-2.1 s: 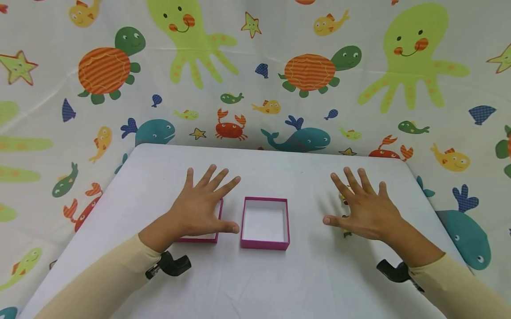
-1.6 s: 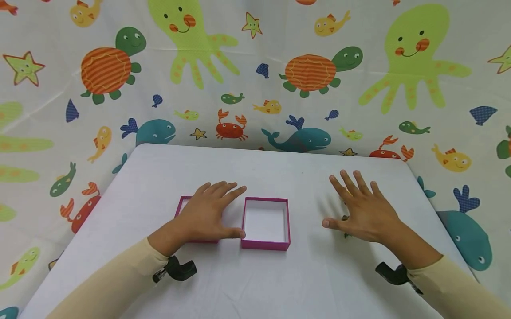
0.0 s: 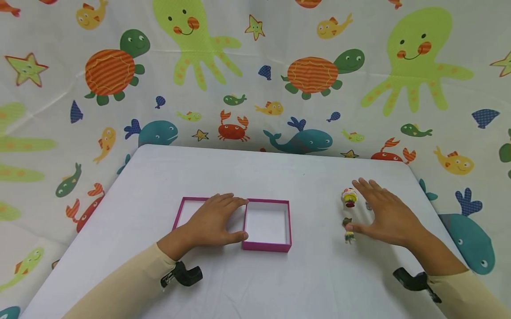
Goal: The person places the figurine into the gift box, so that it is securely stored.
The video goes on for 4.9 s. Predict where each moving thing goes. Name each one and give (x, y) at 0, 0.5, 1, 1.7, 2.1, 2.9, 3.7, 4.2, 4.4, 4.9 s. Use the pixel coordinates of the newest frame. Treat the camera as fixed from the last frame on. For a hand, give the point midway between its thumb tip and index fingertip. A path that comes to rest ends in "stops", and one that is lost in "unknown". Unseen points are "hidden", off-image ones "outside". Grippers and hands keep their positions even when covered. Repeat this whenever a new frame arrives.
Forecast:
chubby yellow and pink figurine: (349, 198) (349, 198) (349, 198) (349, 198) (350, 198) (347, 199) (336, 198) (323, 199) (318, 200) (309, 202)
right hand: (346, 205) (348, 200) (346, 196) (344, 198) (344, 199) (341, 201) (330, 199) (317, 201) (313, 202) (303, 204)

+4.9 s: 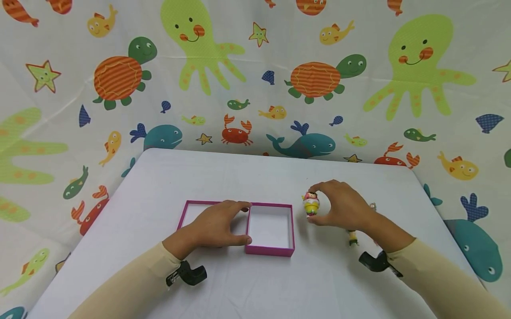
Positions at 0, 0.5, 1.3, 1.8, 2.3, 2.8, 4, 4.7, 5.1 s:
chubby yellow and pink figurine: (311, 205) (299, 209) (279, 214) (272, 219) (265, 222) (261, 226) (256, 226) (256, 229) (255, 225)
right hand: (305, 207) (293, 211) (272, 217) (264, 222) (258, 226) (254, 230) (249, 230) (249, 233) (248, 227)

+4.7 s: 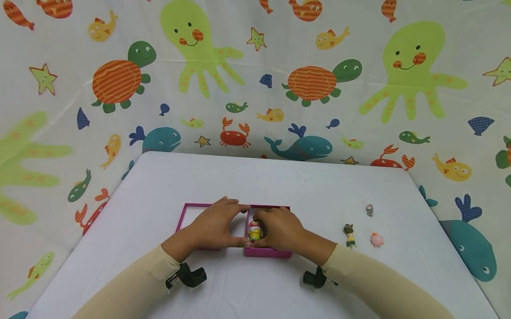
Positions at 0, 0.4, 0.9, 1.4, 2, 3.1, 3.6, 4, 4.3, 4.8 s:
right hand: (248, 235) (247, 229) (255, 223) (266, 219) (287, 214) (322, 215) (333, 221) (339, 226) (340, 232) (342, 238)

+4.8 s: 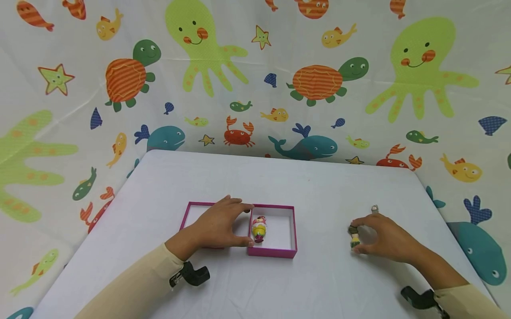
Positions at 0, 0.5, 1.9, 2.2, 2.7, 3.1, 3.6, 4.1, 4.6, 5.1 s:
slim brown-headed figurine in yellow and green: (354, 237) (354, 238) (337, 218) (334, 215) (321, 214) (310, 214) (298, 217) (284, 221) (276, 225) (272, 228)
right hand: (348, 240) (349, 241) (331, 222) (327, 219) (316, 218) (304, 219) (291, 221) (277, 225) (269, 229) (264, 233)

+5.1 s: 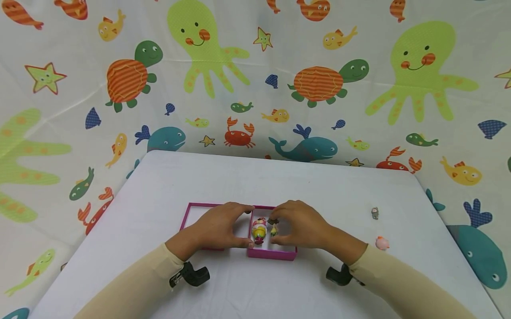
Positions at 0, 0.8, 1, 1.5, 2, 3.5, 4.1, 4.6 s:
right hand: (266, 233) (264, 235) (264, 235) (264, 236) (266, 234) (313, 219) (332, 212) (346, 208)

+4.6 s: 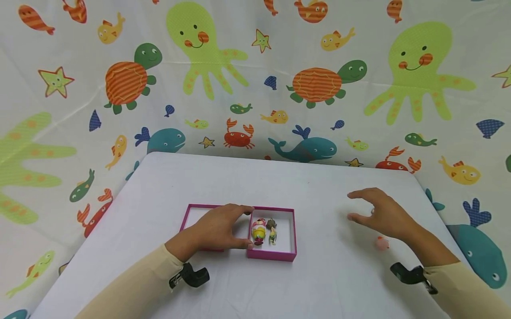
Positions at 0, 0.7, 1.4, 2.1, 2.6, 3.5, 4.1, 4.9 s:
tiny gray figurine: (373, 212) (373, 212) (373, 212) (375, 213) (374, 212) (353, 206) (340, 207) (323, 207)
right hand: (345, 209) (363, 211) (370, 216) (371, 218) (371, 218) (348, 211) (335, 211) (317, 210)

